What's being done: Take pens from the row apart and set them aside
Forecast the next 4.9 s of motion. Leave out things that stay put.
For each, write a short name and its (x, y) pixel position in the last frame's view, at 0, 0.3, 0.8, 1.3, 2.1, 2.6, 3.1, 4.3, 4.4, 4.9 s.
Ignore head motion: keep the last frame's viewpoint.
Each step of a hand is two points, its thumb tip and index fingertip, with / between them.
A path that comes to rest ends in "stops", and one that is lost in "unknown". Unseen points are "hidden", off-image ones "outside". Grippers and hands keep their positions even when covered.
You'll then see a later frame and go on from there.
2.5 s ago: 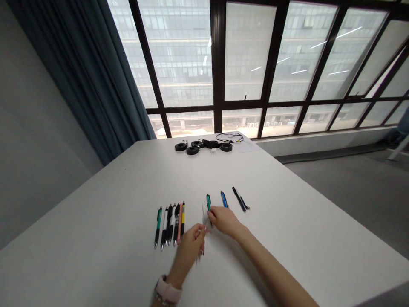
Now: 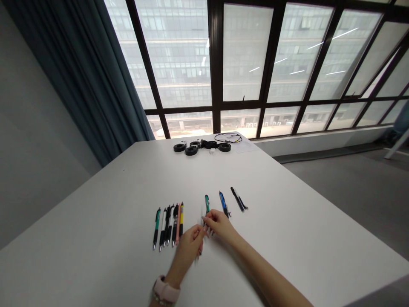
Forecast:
thin ink refill: (207, 217) (206, 220) (208, 218) (218, 208) (211, 207) (211, 207) (211, 212) stops
silver pen tip cone: hidden hidden hidden hidden (198, 240) (197, 239) (201, 223) hidden hidden hidden
left hand: (207, 227)/(206, 237) (208, 230)/(206, 239) (208, 230)/(208, 238) (200, 223)/(203, 225) (200, 223)/(202, 225) (197, 221)/(197, 233) (197, 223)/(200, 226) (196, 222)/(199, 232) stops
right hand: (202, 217)/(207, 223) (204, 223)/(208, 230) (206, 219)/(208, 227) (217, 212)/(219, 214) (211, 211)/(213, 213) (212, 212)/(213, 213) (217, 212)/(212, 208) (239, 203)/(237, 201) stops

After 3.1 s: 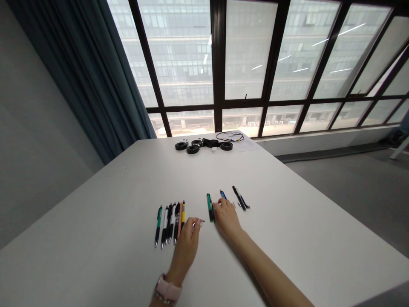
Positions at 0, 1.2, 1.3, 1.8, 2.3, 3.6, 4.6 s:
left hand: (199, 221)/(202, 225) (198, 220)/(201, 230) (198, 220)/(200, 231) (198, 220)/(201, 230) (198, 219)/(201, 230) (197, 220)/(200, 232) (203, 223)/(204, 216)
right hand: (218, 210)/(213, 207) (241, 202)/(239, 200) (242, 202)/(241, 199) (241, 203)/(241, 202) (235, 202)/(235, 200) (235, 205)/(234, 205) (235, 202)/(234, 204)

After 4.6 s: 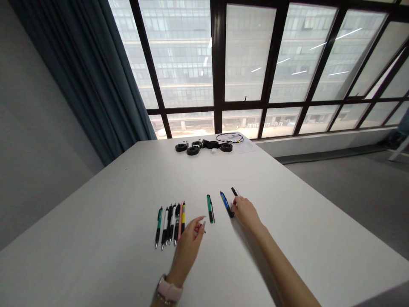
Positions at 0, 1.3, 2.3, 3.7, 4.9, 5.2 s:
silver pen tip cone: (203, 223) (204, 223) (205, 225) (219, 216) (217, 212) (215, 214)
left hand: (204, 224)/(204, 217) (206, 223)/(202, 215) (207, 223)/(202, 216) (201, 221)/(202, 230) stops
right hand: (235, 203)/(234, 205) (206, 230)/(203, 223) (207, 230)/(205, 225) (219, 219)/(217, 217) (221, 213)/(214, 209) (219, 213)/(212, 207)

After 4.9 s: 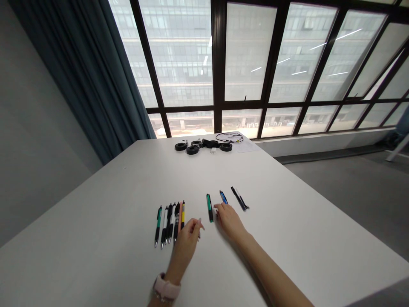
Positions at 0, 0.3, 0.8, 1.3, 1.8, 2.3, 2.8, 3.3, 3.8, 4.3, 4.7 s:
left hand: (202, 220)/(202, 230) (202, 220)/(202, 230) (202, 220)/(202, 230) (202, 220)/(202, 230) (202, 220)/(202, 231) (203, 221)/(203, 231) (203, 225)/(202, 236) (191, 221)/(191, 225) (185, 223)/(180, 224) (190, 224)/(185, 227) (187, 224)/(185, 227)
right hand: (220, 213)/(214, 208) (218, 212)/(212, 207) (218, 214)/(212, 207) (218, 214)/(211, 207) (218, 215)/(211, 207) (217, 209)/(214, 206) (207, 222)/(209, 227) (207, 220)/(209, 226) stops

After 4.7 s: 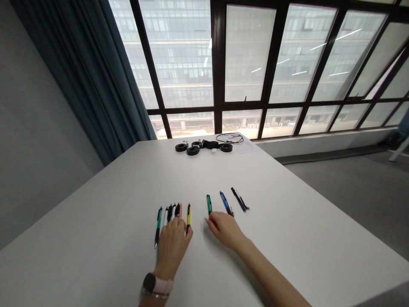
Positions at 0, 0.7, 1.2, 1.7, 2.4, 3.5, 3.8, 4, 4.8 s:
yellow and black pen: (189, 221) (188, 221) (210, 216) (213, 216) stops
left hand: (187, 225)/(185, 228) (186, 227)/(185, 228) (205, 228)/(204, 226) (206, 230)/(205, 227) (204, 229)/(202, 237) (199, 226)/(198, 238) (198, 223)/(199, 225) (199, 224)/(199, 232) (203, 226)/(201, 230)
right hand: (209, 220)/(211, 226) (209, 221)/(211, 226) (204, 217)/(209, 227) (211, 206)/(214, 223) (214, 203)/(216, 221) stops

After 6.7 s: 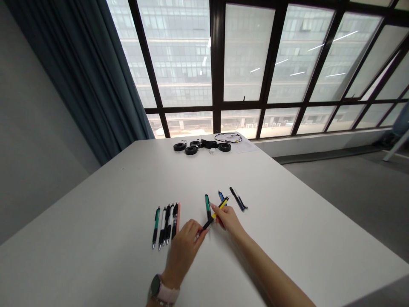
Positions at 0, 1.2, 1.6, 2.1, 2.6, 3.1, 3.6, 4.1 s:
left hand: (205, 230)/(202, 235) (205, 231)/(202, 238) (206, 234)/(202, 242) (206, 234)/(203, 242) (205, 231)/(202, 240) (198, 224)/(198, 232) (203, 229)/(200, 234) (199, 224)/(200, 225)

